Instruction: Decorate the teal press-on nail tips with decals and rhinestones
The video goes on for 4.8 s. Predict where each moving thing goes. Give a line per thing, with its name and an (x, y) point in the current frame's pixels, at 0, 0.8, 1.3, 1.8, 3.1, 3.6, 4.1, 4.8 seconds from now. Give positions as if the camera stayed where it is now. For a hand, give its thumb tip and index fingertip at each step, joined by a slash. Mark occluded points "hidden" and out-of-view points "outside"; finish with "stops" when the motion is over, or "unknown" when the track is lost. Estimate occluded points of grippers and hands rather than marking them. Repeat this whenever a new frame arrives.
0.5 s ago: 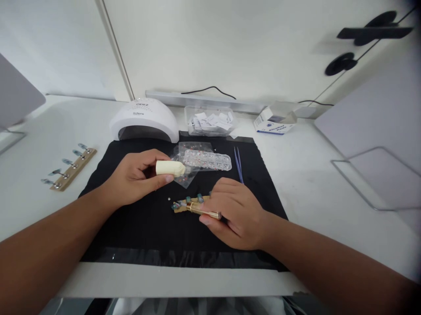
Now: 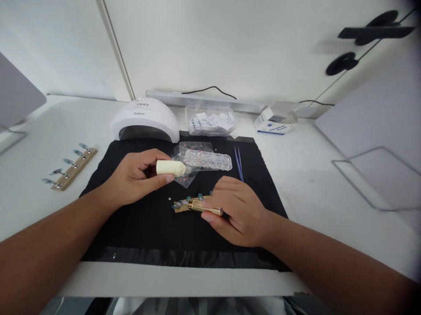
cream gel polish bottle: (171, 168) (170, 168) (170, 168) (171, 168) (167, 163) (160, 176) (192, 298) outside
gold brush cap: (205, 207) (201, 215) (200, 216) (205, 211) (202, 217) (227, 188) (214, 203) (207, 208)
left hand: (175, 176)/(172, 168) (174, 176)/(172, 169) (174, 176)/(171, 169) (174, 175)/(172, 169) (172, 170)/(169, 164) (159, 190)/(170, 172) unknown
right hand: (203, 214)/(202, 213) (202, 219)/(201, 219) (202, 218)/(201, 219) (203, 217)/(203, 217) (203, 221)/(202, 221) (225, 190)/(220, 182) (202, 211)/(192, 209) (201, 221)/(190, 215)

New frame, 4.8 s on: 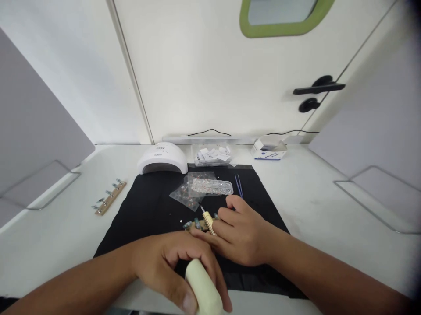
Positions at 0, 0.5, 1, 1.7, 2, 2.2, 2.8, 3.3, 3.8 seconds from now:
cream gel polish bottle: (204, 289) (170, 193) (176, 189) (181, 193) (185, 197) (187, 203) (174, 181) stops
gold brush cap: (209, 222) (231, 206) (231, 194) (226, 195) (221, 197) (214, 206) (221, 216) (220, 214) (220, 209)
left hand: outside/(210, 302) (172, 197)/(174, 193) (179, 192)/(178, 189) (185, 198)/(183, 194) (187, 202)/(186, 197) (189, 209)/(190, 204) (175, 183)/(174, 179) stops
right hand: (205, 232)/(197, 228) (232, 208)/(226, 204) (233, 197)/(226, 189) (227, 197)/(220, 190) (221, 200)/(214, 194) (214, 208)/(207, 203) (222, 215)/(218, 217) (219, 213)/(216, 215) (220, 209)/(216, 211)

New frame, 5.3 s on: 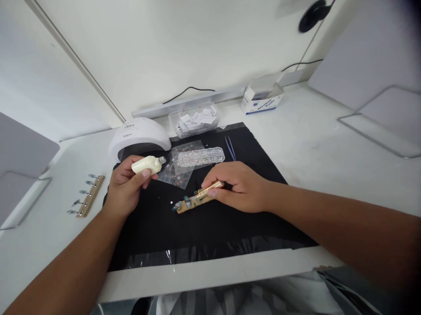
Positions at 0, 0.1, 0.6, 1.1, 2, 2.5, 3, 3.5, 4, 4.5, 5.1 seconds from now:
cream gel polish bottle: (148, 165) (148, 165) (146, 165) (148, 167) (153, 169) (163, 182) (166, 185) (163, 186) (151, 173) (155, 174) (155, 172)
gold brush cap: (209, 189) (208, 192) (215, 161) (217, 156) (218, 151) (212, 158) (206, 165) (190, 175) (145, 154) (152, 158) (149, 159)
left hand: (151, 169)/(150, 165) (150, 169)/(149, 165) (150, 170)/(148, 164) (152, 171)/(150, 168) (159, 174)/(157, 172) (167, 187)/(166, 184) (170, 192)/(168, 187) (170, 193)/(172, 184) (158, 179)/(153, 176) (162, 179)/(159, 176) (160, 178)/(157, 176)
right hand: (208, 189)/(204, 192) (207, 190)/(203, 192) (215, 161)/(211, 162) (218, 157)/(214, 154) (218, 153)/(216, 150) (213, 160)/(211, 156) (208, 168)/(205, 163) (194, 175)/(191, 170) (143, 153)/(148, 149) (153, 156)/(156, 156) (151, 160)/(149, 160)

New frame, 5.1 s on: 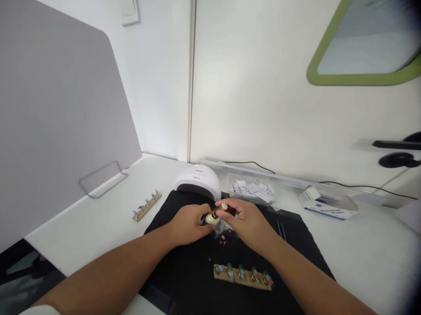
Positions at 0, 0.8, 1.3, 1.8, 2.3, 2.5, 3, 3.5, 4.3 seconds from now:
cream gel polish bottle: (211, 219) (197, 200) (195, 202) (196, 202) (200, 202) stops
gold brush cap: (220, 210) (195, 191) (193, 191) (194, 192) (199, 192) stops
blue tweezers: (282, 231) (282, 231) (282, 231) (282, 231) (282, 231) (282, 231) (282, 231) (299, 254) (309, 249)
clear nail decal sheet: (224, 234) (224, 234) (224, 234) (224, 234) (224, 234) (224, 234) (224, 220) (223, 222) (219, 223)
left hand: (212, 226)/(209, 222) (200, 204)/(195, 202) (199, 204)/(193, 199) (198, 208)/(190, 199) (209, 237)/(214, 222) (213, 236)/(218, 221) (209, 221)/(216, 218) (209, 219)/(213, 219) (214, 221)/(210, 222)
right hand: (219, 211)/(213, 208) outside unknown

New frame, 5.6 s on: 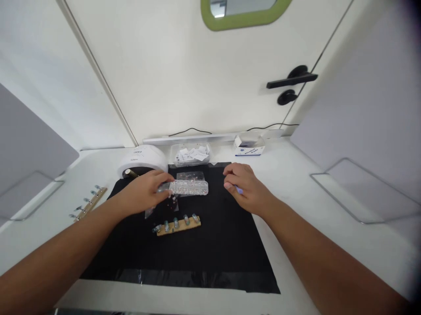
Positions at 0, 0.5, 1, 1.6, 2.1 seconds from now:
blue tweezers: (236, 186) (269, 180) (270, 189) (223, 234) (194, 240)
clear nail decal sheet: (190, 177) (194, 177) (192, 171) (161, 173) (163, 190)
left hand: (171, 192)/(173, 184) (183, 200)/(192, 169) (186, 181)/(190, 164) (151, 186)/(147, 192) (158, 204)/(155, 211)
right hand: (225, 182)/(229, 190) (251, 174)/(240, 174) (255, 183)/(243, 176) (244, 248)/(208, 221) (208, 260)/(176, 241)

